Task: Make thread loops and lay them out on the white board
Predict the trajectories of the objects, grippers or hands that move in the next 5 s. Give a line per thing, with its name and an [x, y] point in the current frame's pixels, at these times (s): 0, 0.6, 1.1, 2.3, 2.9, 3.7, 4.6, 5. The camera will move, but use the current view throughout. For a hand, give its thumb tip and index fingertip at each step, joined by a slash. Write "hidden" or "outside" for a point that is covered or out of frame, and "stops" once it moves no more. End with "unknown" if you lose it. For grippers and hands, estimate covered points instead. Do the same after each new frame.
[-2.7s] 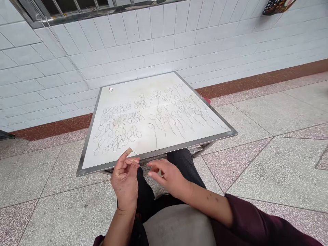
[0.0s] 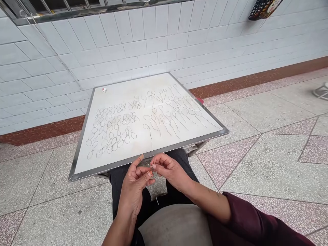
thin thread loop: [153, 174] [153, 174] [153, 174] [150, 152] [145, 141] [146, 138] [146, 138] hidden
left hand: [153, 170]/[144, 156] [154, 170]/[146, 156] [153, 173]/[147, 158] [151, 163]/[141, 153] [147, 150]/[142, 145] [148, 150]/[142, 144] [140, 162]/[137, 155] [128, 176]/[128, 169]
right hand: [151, 166]/[152, 166] [151, 169]/[154, 168] [152, 170]/[152, 170] [150, 146]/[151, 143] [147, 138]/[147, 136] [153, 136]/[147, 135] [152, 148]/[149, 148] [135, 135]/[135, 135]

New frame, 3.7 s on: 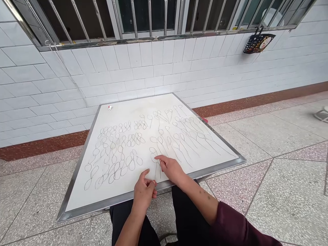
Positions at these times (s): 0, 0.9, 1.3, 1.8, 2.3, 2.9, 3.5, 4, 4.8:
thin thread loop: [138, 159] [138, 159] [138, 159] [138, 159] [141, 158] [143, 155] [151, 190] [152, 211] [139, 228]
left hand: [157, 180]/[149, 170] [148, 198]/[143, 187] [134, 218]/[132, 206] [132, 212]/[131, 202] [136, 204]/[136, 196] [138, 188]/[137, 183] [147, 192]/[141, 176] [145, 199]/[141, 184] [139, 209]/[134, 192]
right hand: [162, 162]/[155, 160] [162, 178]/[158, 177] [141, 160]/[142, 159] [142, 163]/[144, 158] [140, 163]/[142, 158] [145, 157]/[144, 157] [156, 190]/[154, 191] [156, 204]/[153, 209] [157, 213]/[147, 209]

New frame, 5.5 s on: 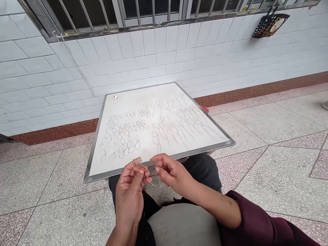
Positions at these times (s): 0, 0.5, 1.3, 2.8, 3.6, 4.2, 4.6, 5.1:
thin thread loop: [144, 172] [148, 186] [143, 176] [161, 173] [165, 179] [160, 177] [160, 179] [161, 182]
left hand: [143, 167]/[140, 160] [138, 168]/[133, 160] [133, 162]/[128, 157] [162, 172]/[156, 161] [163, 173]/[161, 167] [162, 173]/[158, 165] [163, 175]/[160, 165] [166, 175]/[161, 165]
right hand: [155, 170]/[150, 164] [158, 173]/[160, 171] [162, 181]/[150, 176] [163, 165]/[163, 168] [163, 163]/[164, 167] [164, 167]/[162, 169] [167, 168]/[159, 170] [166, 167]/[157, 166]

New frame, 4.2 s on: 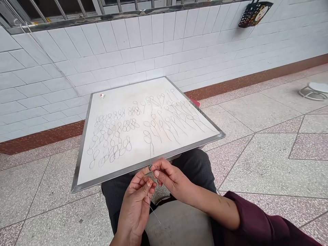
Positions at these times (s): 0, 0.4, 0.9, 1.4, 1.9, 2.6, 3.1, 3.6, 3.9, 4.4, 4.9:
thin thread loop: [151, 183] [151, 185] [152, 189] [153, 190] [155, 191] [154, 190] [157, 188] [158, 188] [158, 187] stops
left hand: [153, 179]/[149, 169] [154, 180]/[151, 169] [156, 181]/[152, 170] [157, 181]/[152, 169] [158, 181]/[153, 169] [156, 180]/[149, 167] [157, 181]/[152, 168] [153, 179]/[150, 169] [154, 181]/[151, 170] [158, 181]/[153, 170] [159, 182]/[153, 170]
right hand: [155, 172]/[153, 174] [158, 173]/[150, 176] [157, 171]/[148, 171] [162, 173]/[156, 175] [157, 172]/[150, 171] [160, 168]/[152, 166] [155, 169]/[151, 173] [156, 170]/[149, 171] [156, 170]/[149, 170] [155, 169]/[149, 166] [154, 168]/[148, 166]

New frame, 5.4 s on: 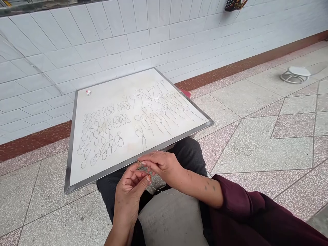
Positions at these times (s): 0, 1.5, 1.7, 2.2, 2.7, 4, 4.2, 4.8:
thin thread loop: [150, 178] [131, 171] [131, 167] [130, 166] [137, 167] [147, 172] [149, 171] [151, 161]
left hand: [149, 174]/[144, 163] [127, 164]/[118, 158] [130, 164]/[122, 157] [128, 164]/[120, 158] [137, 167]/[127, 156] [150, 176]/[143, 161] [152, 176]/[146, 163] [154, 176]/[150, 165]
right hand: [144, 162]/[138, 162] [137, 182]/[139, 185] [137, 179]/[139, 184] [136, 179]/[135, 182] [141, 167]/[136, 166] [143, 165]/[145, 168] [145, 163]/[147, 166] [148, 153]/[151, 157]

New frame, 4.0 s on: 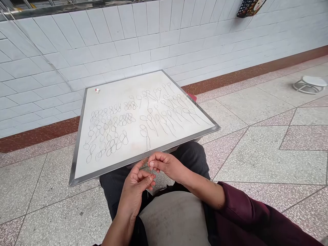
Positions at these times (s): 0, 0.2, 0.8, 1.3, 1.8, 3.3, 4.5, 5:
thin thread loop: [152, 171] [153, 170] [155, 161] [149, 158] [139, 152] [136, 138] stops
left hand: [154, 174]/[148, 160] [156, 175]/[150, 162] [158, 175]/[154, 164] [152, 169]/[147, 161] [141, 155]/[136, 150] [124, 146]/[119, 140] [124, 143]/[120, 134] [126, 143]/[124, 135]
right hand: [149, 163]/[150, 167] [150, 161]/[152, 164] [153, 152]/[155, 156] [148, 151]/[149, 153] [155, 149]/[155, 152] [182, 149]/[181, 150] [181, 151]/[179, 151] [182, 152]/[180, 151]

